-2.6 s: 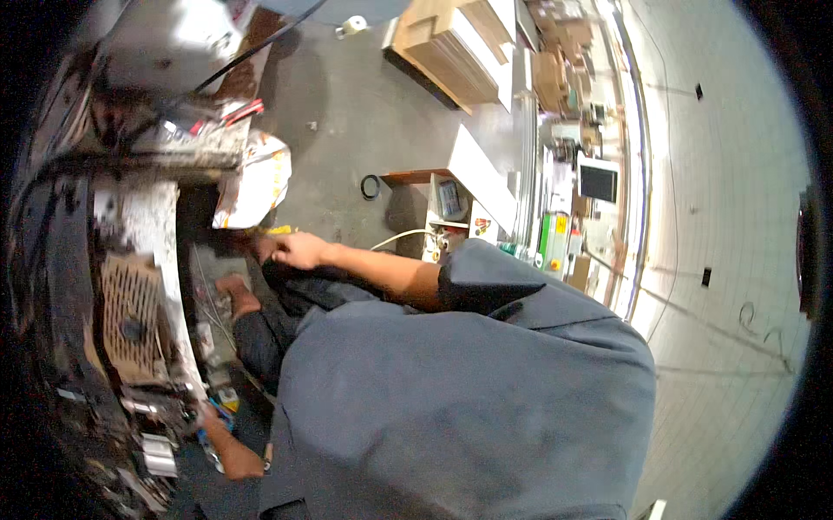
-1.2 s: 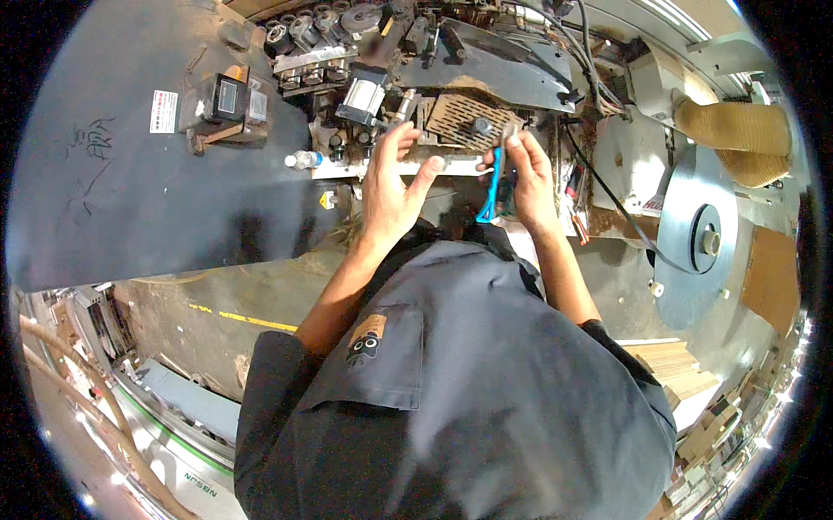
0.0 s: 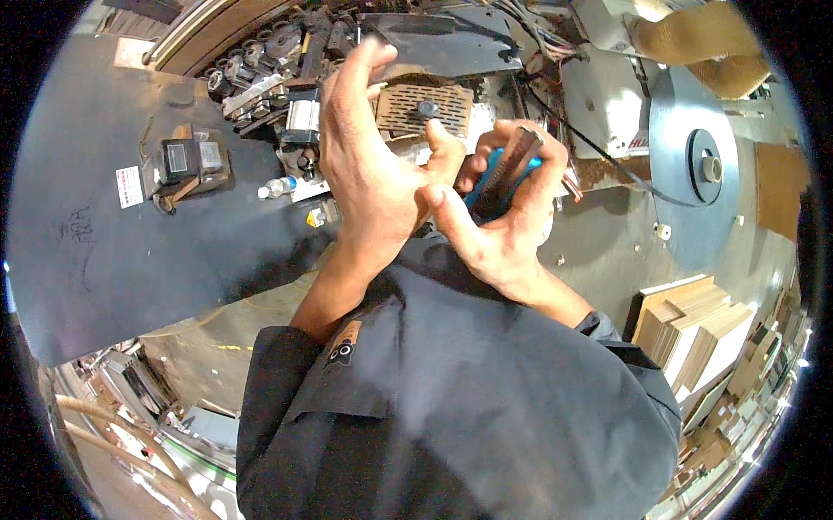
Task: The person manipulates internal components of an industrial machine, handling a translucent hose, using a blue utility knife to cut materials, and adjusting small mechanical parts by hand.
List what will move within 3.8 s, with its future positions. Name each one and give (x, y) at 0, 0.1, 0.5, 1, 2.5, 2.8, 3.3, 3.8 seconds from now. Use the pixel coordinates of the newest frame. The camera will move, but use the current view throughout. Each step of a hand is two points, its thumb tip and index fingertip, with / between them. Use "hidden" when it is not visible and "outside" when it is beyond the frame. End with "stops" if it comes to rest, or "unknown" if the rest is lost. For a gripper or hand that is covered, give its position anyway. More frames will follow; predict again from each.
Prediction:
blue utility knife: (501, 177) (504, 174) (501, 181) (498, 181) (291, 113) (281, 112) (280, 110) (288, 103)
left hand: (434, 119)/(372, 42) (437, 120)/(380, 43) (444, 122)/(389, 38) (404, 143)/(372, 92) (274, 107)/(302, 93) (267, 112)/(293, 96) (260, 100)/(288, 86) (271, 89)/(296, 83)
right hand: (425, 196)/(504, 128) (426, 193)/(501, 126) (425, 215)/(502, 122) (495, 178)/(494, 139) (297, 114)/(299, 112) (288, 107)/(289, 108) (290, 110)/(286, 116) (295, 105)/(289, 113)

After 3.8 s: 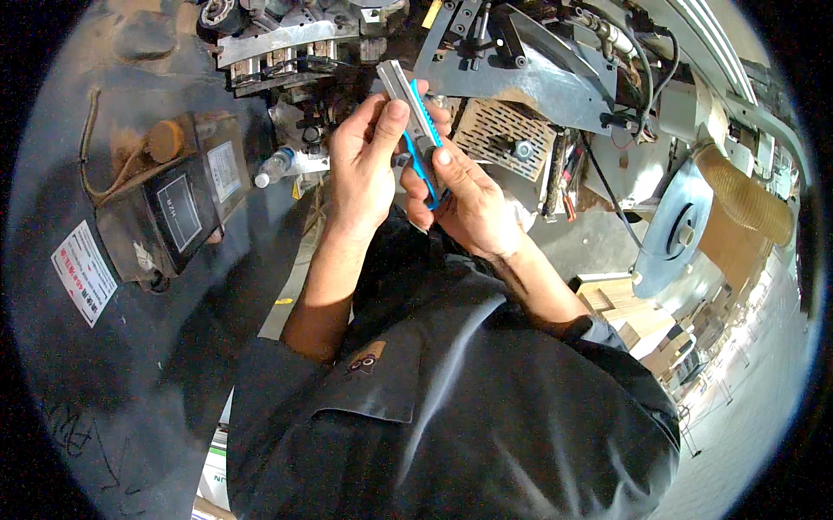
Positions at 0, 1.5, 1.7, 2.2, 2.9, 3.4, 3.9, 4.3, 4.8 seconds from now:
blue utility knife: (415, 130) (418, 124) (419, 126) (421, 126) (429, 126) (445, 123) (472, 122) (536, 161) (549, 211)
left hand: (396, 99)/(420, 88) (375, 107)/(422, 85) (387, 112)/(419, 88) (383, 113)/(424, 93) (446, 145)/(444, 109) (446, 136)/(459, 120) (491, 157)/(500, 149) (542, 202)/(532, 156) (538, 246)/(520, 195)
right hand: (442, 152)/(404, 140) (442, 157)/(412, 125) (449, 143)/(419, 126) (449, 157)/(418, 135) (450, 171)/(433, 156) (456, 168)/(446, 145) (484, 200)/(472, 149) (603, 139)/(541, 124) (604, 196)/(535, 200)

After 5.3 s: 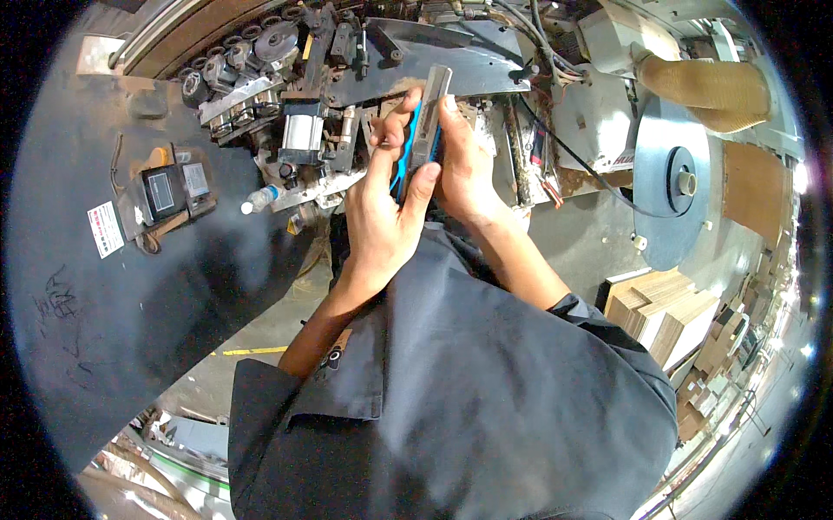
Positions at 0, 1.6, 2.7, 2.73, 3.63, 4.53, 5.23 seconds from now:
blue utility knife: (422, 135) (432, 106) (439, 98) (438, 98) (449, 100) (461, 136) (456, 132)
metal knife blade with black slider: hidden hidden (433, 122) (432, 123) (434, 133) (405, 145) (410, 134)
left hand: (429, 165)/(406, 130) (416, 141)/(426, 147) (404, 153)/(427, 161) (408, 155)/(429, 162) (416, 168)/(428, 178) (398, 170)/(404, 181) (391, 178)/(404, 165)
right hand: (453, 94)/(403, 107) (472, 72)/(416, 74) (492, 59)/(441, 56) (492, 58)/(440, 56) (506, 63)/(451, 53) (440, 124)/(435, 117) (415, 127)/(423, 127)

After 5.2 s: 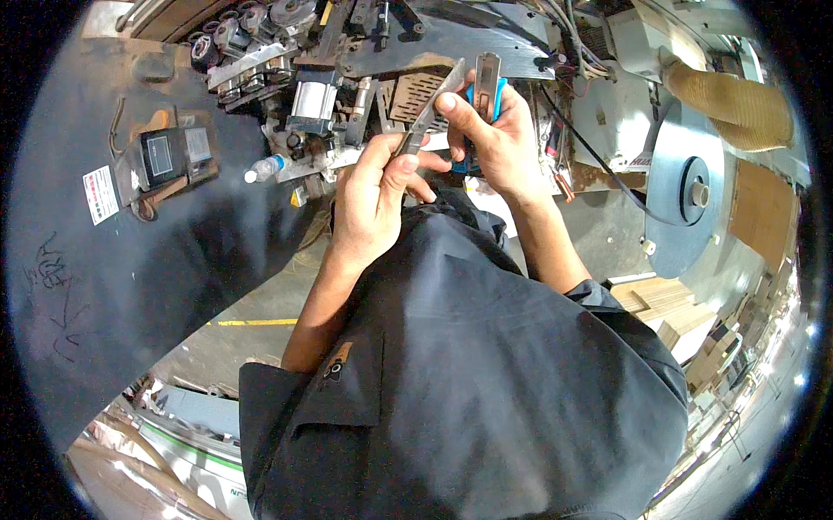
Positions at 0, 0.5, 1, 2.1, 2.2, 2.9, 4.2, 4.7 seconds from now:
blue utility knife: (482, 109) (479, 108) (479, 109) (481, 91) (480, 88) (446, 90) (414, 123) (398, 125)
metal knife blade with black slider: (432, 107) (440, 111) (435, 111) (438, 134) (436, 131) (425, 117) hidden hidden
left hand: (409, 151)/(422, 140) (424, 162)/(413, 149) (426, 154)/(415, 146) (401, 163)/(415, 179) (398, 163)/(413, 178) (390, 148)/(410, 162) (408, 155)/(406, 142) (405, 151)/(406, 142)
right hand: (438, 99)/(447, 101) (452, 88)/(441, 104) (446, 96)/(442, 108) (547, 65)/(498, 59) (549, 66)/(499, 59) (494, 54)/(451, 57) (443, 85)/(406, 109) (423, 88)/(375, 129)

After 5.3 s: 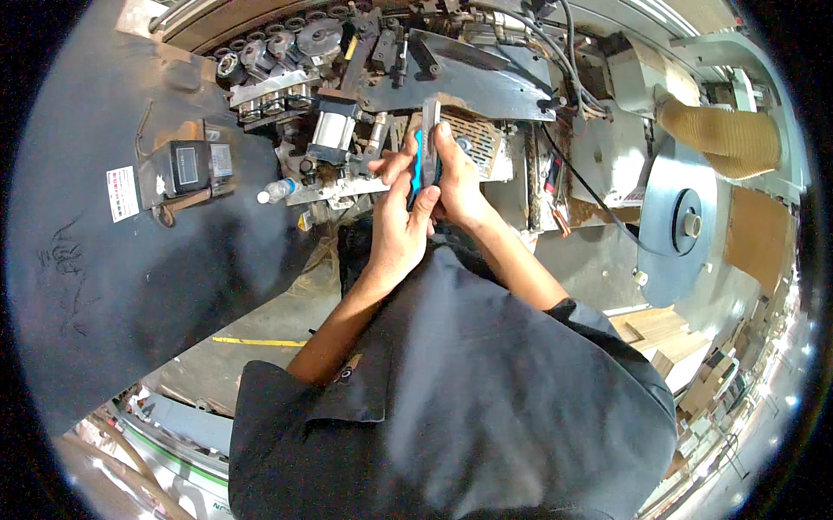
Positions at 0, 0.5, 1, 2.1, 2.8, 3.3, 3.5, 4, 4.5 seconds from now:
blue utility knife: (426, 156) (418, 145) (418, 151) (415, 157) (394, 165) (416, 147) (418, 154) (413, 162) (414, 163)
left hand: (434, 185)/(430, 179) (421, 182)/(413, 162) (418, 187)/(412, 173) (417, 194)/(408, 184) (397, 201)/(395, 186) (375, 140)/(402, 110) (389, 134)/(434, 123) (385, 144)/(430, 137) (387, 147)/(428, 139)
right hand: (445, 125)/(405, 153) (418, 150)/(403, 140) (424, 156)/(402, 148) (418, 165)/(399, 163) (403, 184)/(385, 176) (441, 164)/(407, 152) (442, 174)/(410, 158) (433, 179)/(407, 149) (425, 175)/(411, 141)

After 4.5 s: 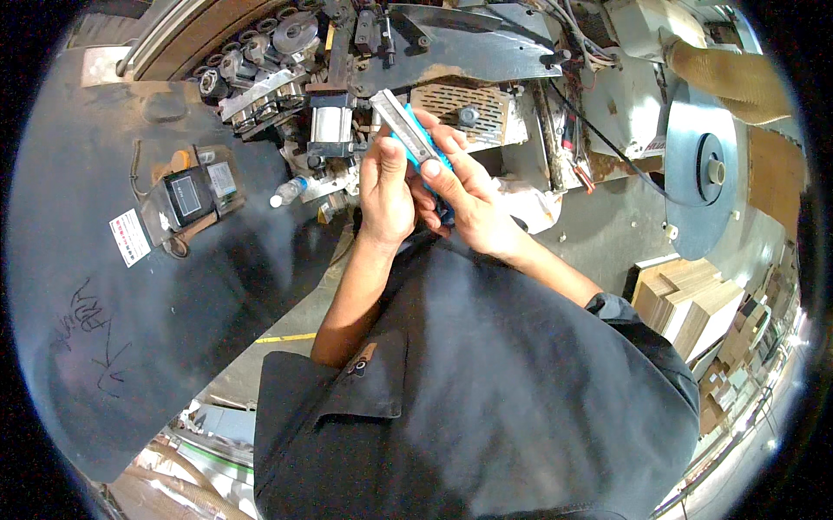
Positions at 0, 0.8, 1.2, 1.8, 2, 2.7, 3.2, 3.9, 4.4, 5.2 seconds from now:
blue utility knife: (415, 149) (400, 156) (397, 156) (403, 157) (407, 155) (407, 146) (393, 134) (406, 130) (411, 128) (423, 124)
left hand: (381, 139)/(427, 120) (353, 143)/(411, 116) (350, 144)/(408, 115) (363, 128)/(412, 116) (364, 121)/(413, 112) (368, 115)/(404, 106) (370, 128)/(390, 105) (381, 109)/(413, 99) (383, 103)/(418, 100) (405, 120)/(442, 120)
right hand: (429, 162)/(409, 125) (433, 186)/(399, 146) (434, 191)/(398, 156) (446, 171)/(396, 184) (456, 162)/(395, 184) (437, 157)/(409, 178) (420, 159)/(403, 150) (416, 154)/(402, 151) (425, 136)/(396, 124) (455, 145)/(425, 126)

